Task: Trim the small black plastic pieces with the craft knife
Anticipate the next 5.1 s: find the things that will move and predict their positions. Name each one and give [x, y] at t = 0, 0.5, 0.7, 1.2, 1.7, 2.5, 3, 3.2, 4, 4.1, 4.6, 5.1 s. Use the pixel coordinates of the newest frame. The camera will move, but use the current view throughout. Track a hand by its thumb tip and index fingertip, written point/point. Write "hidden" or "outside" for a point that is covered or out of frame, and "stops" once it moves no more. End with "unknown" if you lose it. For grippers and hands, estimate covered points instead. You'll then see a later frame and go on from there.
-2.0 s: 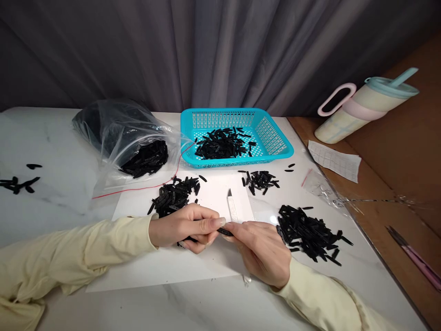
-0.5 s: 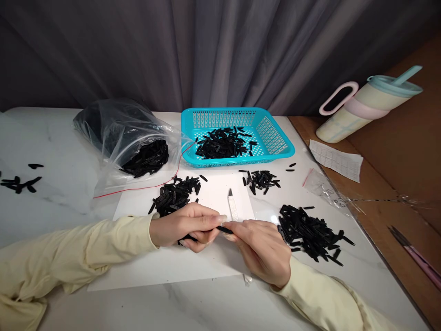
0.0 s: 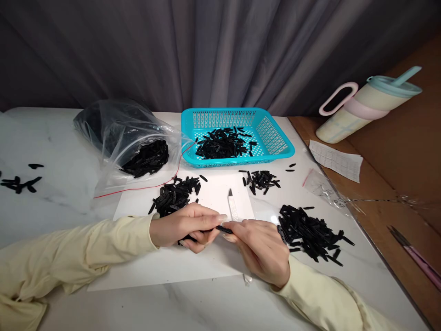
small black plastic piece: [224, 230] [224, 230] [224, 230] [225, 233] [256, 126] hidden hidden hidden hidden hidden hidden hidden
small black plastic piece: hidden hidden hidden hidden hidden [221, 213] [220, 219] [219, 219] [226, 218] stops
handful of black plastic pieces: [191, 237] [191, 237] [191, 237] [192, 237] [196, 224] [192, 230] [194, 232] [194, 232] [197, 223] [197, 221] [199, 216] hidden
left hand: [227, 217]/[205, 239] [227, 217]/[205, 238] [227, 217]/[205, 240] [227, 220]/[212, 238] [224, 204]/[212, 226] [224, 205]/[212, 223] [228, 208]/[211, 223] [228, 206]/[211, 222] [226, 207]/[225, 220] [228, 212]/[226, 224] [227, 215]/[225, 227] [227, 212]/[219, 231]
right hand: [230, 234]/[222, 228] [230, 236]/[222, 230] [229, 236]/[222, 230] [228, 239]/[223, 228] [257, 143]/[256, 133] [227, 211]/[225, 215] [223, 223]/[224, 204] [220, 225]/[221, 204] [243, 221]/[239, 196] [242, 221]/[243, 193] [238, 221]/[231, 207] [239, 222]/[225, 221]

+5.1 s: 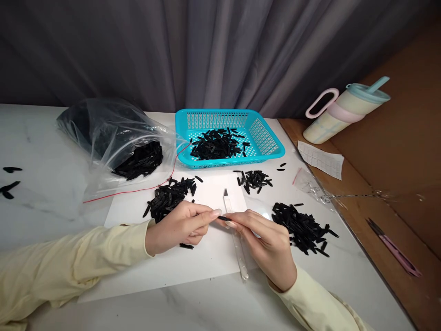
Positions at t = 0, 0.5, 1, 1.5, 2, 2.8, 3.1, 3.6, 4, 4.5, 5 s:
left hand: [225, 211]/[216, 231] [225, 212]/[221, 231] [222, 214]/[222, 231] [221, 212]/[225, 228] [219, 209]/[214, 229] [220, 214]/[231, 222] [221, 214]/[228, 228] [222, 213]/[227, 233] [220, 210]/[224, 231] [212, 194]/[228, 218] [216, 194]/[230, 205]
right hand: [236, 221]/[222, 220] [236, 221]/[223, 220] [238, 220]/[224, 217] [237, 221]/[223, 216] [236, 221]/[225, 213] [235, 221]/[226, 217] [237, 222]/[225, 220] [237, 222]/[225, 221] [243, 216]/[231, 215] [291, 218]/[286, 213] [202, 222]/[206, 231]

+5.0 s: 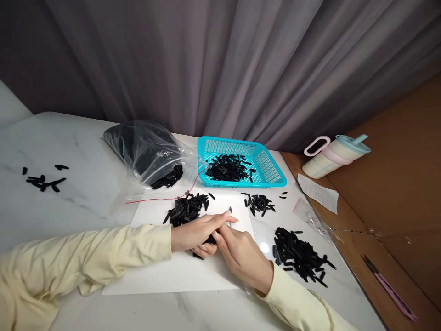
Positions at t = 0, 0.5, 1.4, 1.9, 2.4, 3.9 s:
small black plastic piece: hidden [223, 229] [234, 224] [232, 226] stops
handful of black plastic pieces: [209, 239] [213, 233] [216, 233] [217, 234] [213, 235] [212, 233]
left hand: [231, 210]/[239, 223] [233, 212]/[234, 228] [233, 219]/[225, 229] [234, 220]/[222, 242] [233, 217]/[215, 244] [230, 218]/[216, 238]
right hand: [217, 234]/[218, 244] [226, 221]/[230, 246] [235, 215]/[237, 243] [234, 218]/[236, 248] [232, 220]/[236, 249] [233, 221]/[235, 242]

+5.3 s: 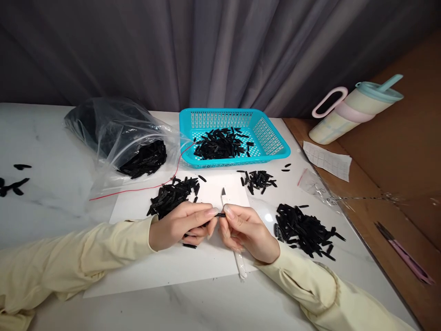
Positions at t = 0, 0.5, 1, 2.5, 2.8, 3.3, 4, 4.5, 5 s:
small black plastic piece: hidden hidden hidden [214, 217] [216, 217] [215, 216] [219, 210] [223, 211] [221, 214]
handful of black plastic pieces: [200, 226] [197, 224] [193, 220] [185, 228] [184, 229] [185, 228] [185, 227] [188, 223] [192, 220]
left hand: [218, 209]/[206, 233] [217, 204]/[207, 231] [214, 198]/[225, 221] [221, 209]/[228, 206] [221, 208]/[228, 205] [218, 207]/[228, 206] [220, 202]/[227, 200] [219, 207]/[229, 210] [220, 209]/[215, 222]
right hand: [224, 209]/[226, 231] [225, 205]/[231, 230] [317, 234]/[334, 246] [215, 220]/[214, 228] [218, 220]/[215, 226] [217, 221]/[213, 222] [221, 215]/[218, 206] [224, 216]/[223, 205] [218, 217]/[215, 203]

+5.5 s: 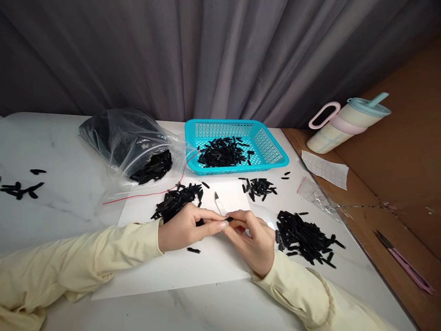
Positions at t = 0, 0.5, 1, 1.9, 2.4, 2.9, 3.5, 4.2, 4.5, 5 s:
handful of black plastic pieces: [200, 222] [202, 225] [204, 229] [203, 232] [203, 232] [202, 231] [202, 228] [197, 221] [198, 226] hidden
left hand: [224, 223]/[224, 235] [221, 209]/[205, 225] [221, 210]/[215, 232] [220, 214]/[211, 232] [220, 214]/[213, 231] [219, 212]/[215, 231] [217, 210]/[218, 222] [213, 196]/[217, 211] [214, 200]/[222, 216] [226, 214]/[220, 216]
right hand: [223, 219]/[228, 221] [227, 219]/[227, 224] [231, 221]/[227, 237] [233, 221]/[227, 233] [233, 222]/[226, 230] [233, 221]/[226, 229] [232, 217]/[225, 222] [211, 203]/[225, 206] [201, 232]/[211, 231] [225, 223]/[227, 244]

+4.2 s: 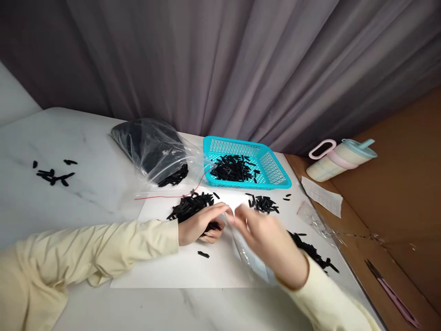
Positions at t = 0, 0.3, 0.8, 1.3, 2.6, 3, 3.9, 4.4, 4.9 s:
left hand: [228, 207]/[230, 220] [230, 210]/[234, 225] [240, 223]/[232, 225] [240, 230]/[223, 248] [239, 227]/[221, 249] [239, 229]/[221, 249] [241, 228]/[217, 248] [238, 230]/[219, 247] [238, 231]/[222, 246]
right hand: [229, 211]/[236, 216] [217, 236]/[221, 239] [237, 231]/[235, 251] [234, 238]/[230, 251] [236, 237]/[229, 249] [233, 240]/[228, 248] [236, 242]/[225, 246] stops

